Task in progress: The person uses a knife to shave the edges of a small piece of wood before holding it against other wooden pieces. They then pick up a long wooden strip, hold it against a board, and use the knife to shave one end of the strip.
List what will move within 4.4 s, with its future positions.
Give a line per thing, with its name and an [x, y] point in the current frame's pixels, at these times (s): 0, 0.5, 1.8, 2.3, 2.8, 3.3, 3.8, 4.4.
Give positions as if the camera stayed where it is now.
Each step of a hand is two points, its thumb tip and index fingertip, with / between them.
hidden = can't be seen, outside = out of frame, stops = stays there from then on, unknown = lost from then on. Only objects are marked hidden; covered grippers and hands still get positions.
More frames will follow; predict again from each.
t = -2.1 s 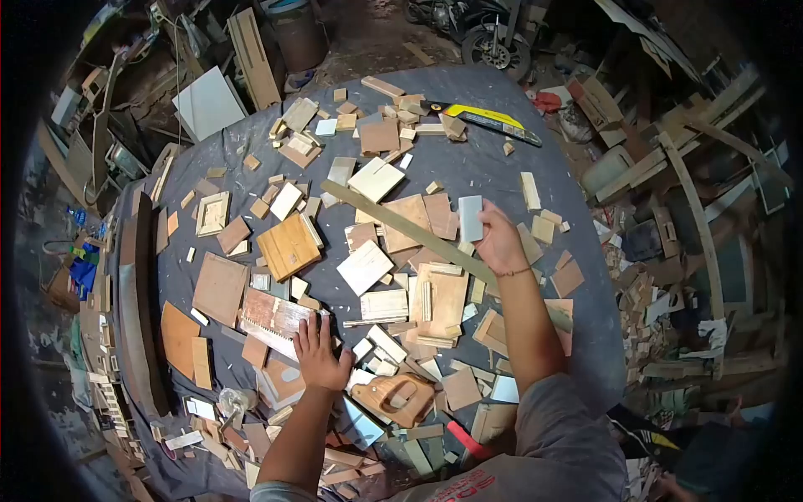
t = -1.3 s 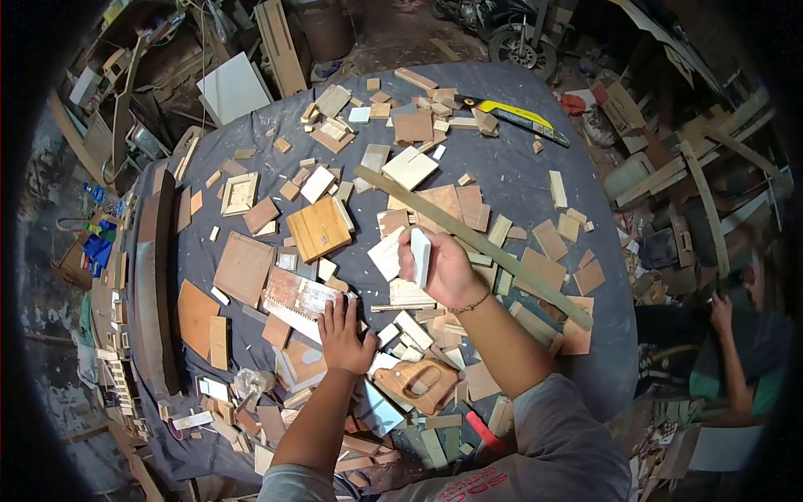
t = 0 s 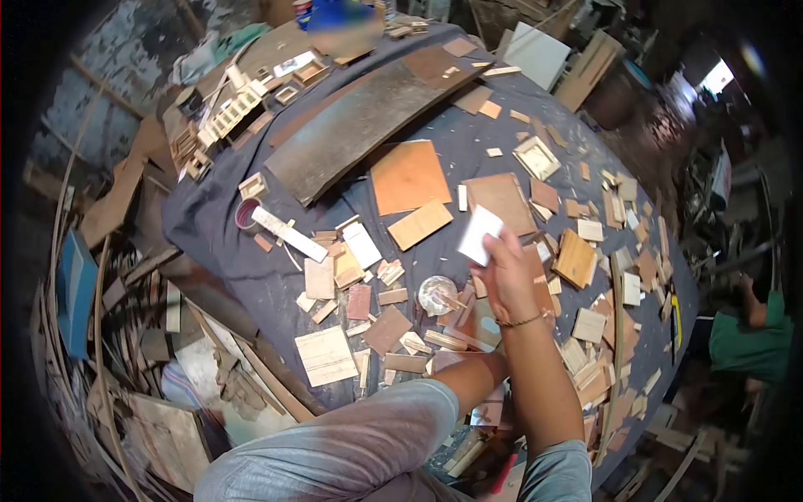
small white block: [481, 235] [242, 177] stops
left hand: [525, 337]/[550, 329] [542, 353]/[552, 322] [542, 354]/[558, 323] [538, 356]/[547, 333] [541, 355]/[555, 320] [482, 448]/[480, 433] [481, 232]/[479, 185] [515, 192]/[515, 165]
right hand: [483, 240]/[481, 223] [553, 288]/[551, 264] [638, 311]/[639, 311] [553, 250]/[557, 233] unknown

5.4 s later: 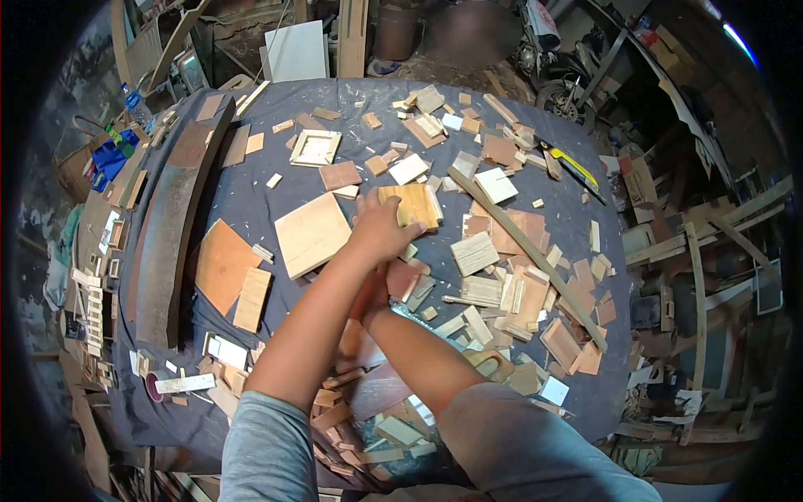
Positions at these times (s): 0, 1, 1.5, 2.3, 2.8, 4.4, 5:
long wooden strip: [534, 254] [538, 253] [552, 208] [552, 227] stops
tan square plywood piece: [512, 231] [512, 231] [537, 216] hidden hidden [511, 226] hidden
small brown square wood piece: [499, 149] [499, 149] [499, 149] [499, 149] [452, 166] hidden hidden
left hand: [419, 227]/[391, 201] [393, 250]/[369, 228] stops
right hand: [337, 275]/[343, 244] [491, 215]/[499, 193] [545, 190]/[545, 183] [483, 173]/[482, 168] [463, 161]/[463, 163] [502, 155]/[506, 144] [474, 192]/[484, 189]

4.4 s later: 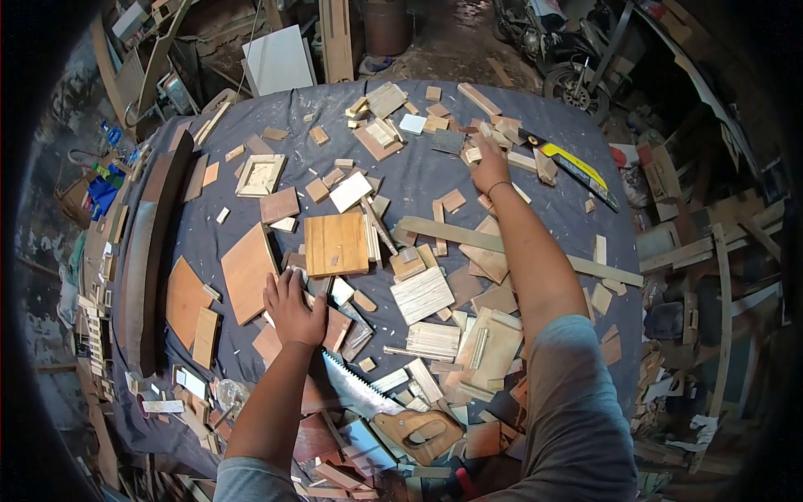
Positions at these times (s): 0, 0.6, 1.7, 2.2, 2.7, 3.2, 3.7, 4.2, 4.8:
left hand: [319, 296]/[297, 273] [320, 296]/[296, 274] [322, 337]/[304, 315] outside outside outside outside outside outside
right hand: [472, 160]/[478, 145] [430, 213]/[447, 206] outside outside outside outside outside outside outside/[460, 499]

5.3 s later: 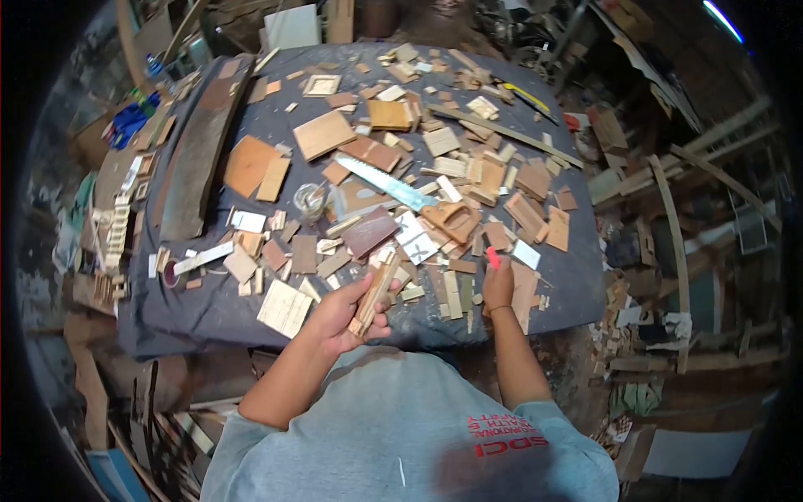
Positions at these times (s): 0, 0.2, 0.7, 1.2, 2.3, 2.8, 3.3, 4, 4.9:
short grooved wooden piece: [374, 296] [370, 301] [364, 313] [361, 316] [342, 309] [353, 321] [347, 318] [329, 349] [307, 358]
red utility knife: [494, 261] [469, 267] [405, 301] [390, 319] [387, 313] [389, 315] [381, 308] [380, 338] [376, 343]
left hand: [362, 270]/[394, 282] [361, 277]/[391, 292] [355, 294]/[376, 295] [350, 325]/[362, 332] [341, 322]/[342, 297] [344, 322]/[359, 316] [336, 313]/[345, 323] [319, 339]/[314, 353] [296, 349]/[314, 363]
right hand: [487, 266]/[495, 260] [460, 272]/[464, 263] [389, 310]/[394, 294] [360, 332]/[385, 320] [364, 325]/[368, 314] [360, 326]/[376, 317] [358, 318]/[378, 314] [353, 352]/[372, 340] [345, 361]/[365, 344]

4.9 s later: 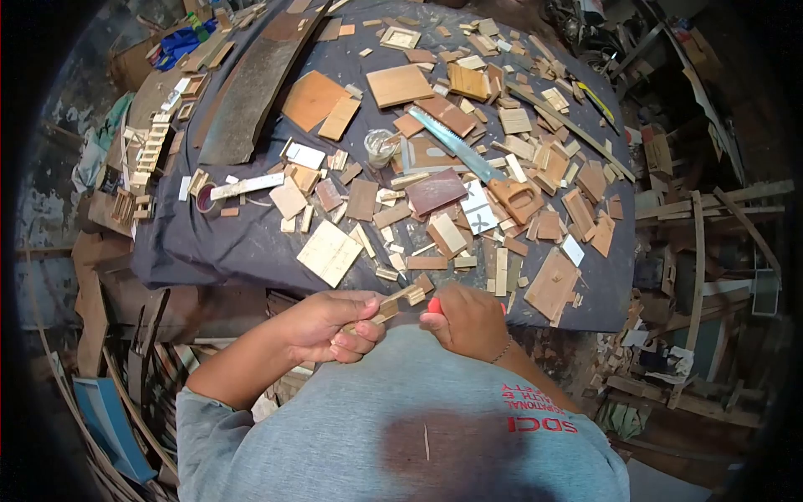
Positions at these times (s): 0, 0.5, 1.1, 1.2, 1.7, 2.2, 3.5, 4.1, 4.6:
short grooved wooden piece: [384, 310] [373, 278] [386, 294] [394, 296] [416, 290] [415, 269] [429, 317] [408, 330] [400, 324]
red utility knife: [439, 305] [478, 271] [440, 278] [437, 285] [454, 291] [480, 274] [465, 313] [456, 323] [461, 314]
left hand: [375, 297]/[390, 316] [363, 270]/[385, 282] [387, 269]/[396, 282] [391, 274]/[398, 288] [409, 280]/[419, 288] [412, 271]/[422, 270] [419, 306]/[431, 315] [399, 315]/[419, 330] [390, 306]/[412, 329]
right hand: [421, 319]/[442, 304] [472, 273]/[475, 279] [426, 286]/[442, 279] [426, 294]/[442, 286] [431, 297]/[454, 290] [442, 276]/[455, 252] [444, 322]/[466, 313] [435, 338]/[460, 326] [441, 327]/[465, 321]

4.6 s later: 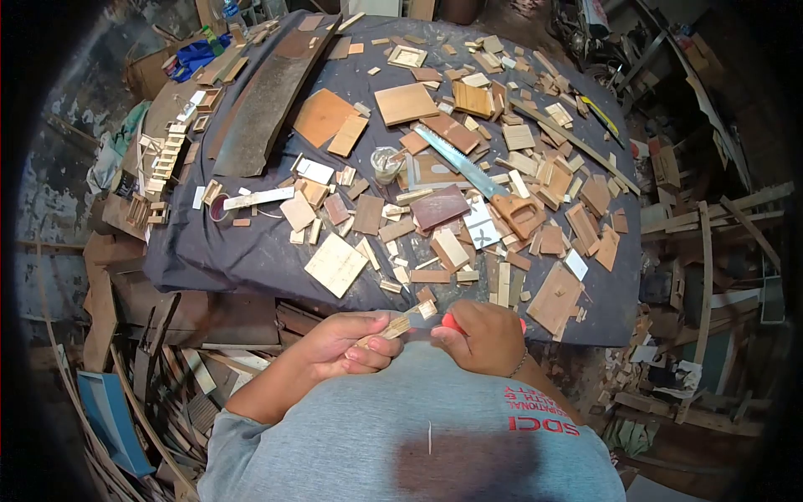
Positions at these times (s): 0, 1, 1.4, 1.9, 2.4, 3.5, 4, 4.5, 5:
short grooved wooden piece: [393, 328] [407, 311] [380, 333] [371, 306] [404, 318] [462, 315] [439, 313] [415, 303] [419, 307]
red utility knife: [453, 321] [446, 304] [433, 325] [460, 304] [471, 294] [492, 329] [467, 325] [436, 313] [466, 295]
left hand: [384, 311]/[404, 333] [399, 298]/[405, 309] [365, 324]/[382, 338] [356, 293]/[391, 304] [383, 287]/[433, 313] [464, 340]/[460, 327] [444, 333]/[436, 318] [430, 322]/[431, 318] [416, 307]/[429, 315]
right hand: [432, 333]/[457, 328] [425, 312]/[449, 307] [416, 334]/[441, 327] [447, 307]/[461, 307] [443, 299]/[440, 289] [464, 337]/[478, 319] [448, 332]/[464, 325] [424, 322]/[435, 312] [442, 296]/[446, 305]

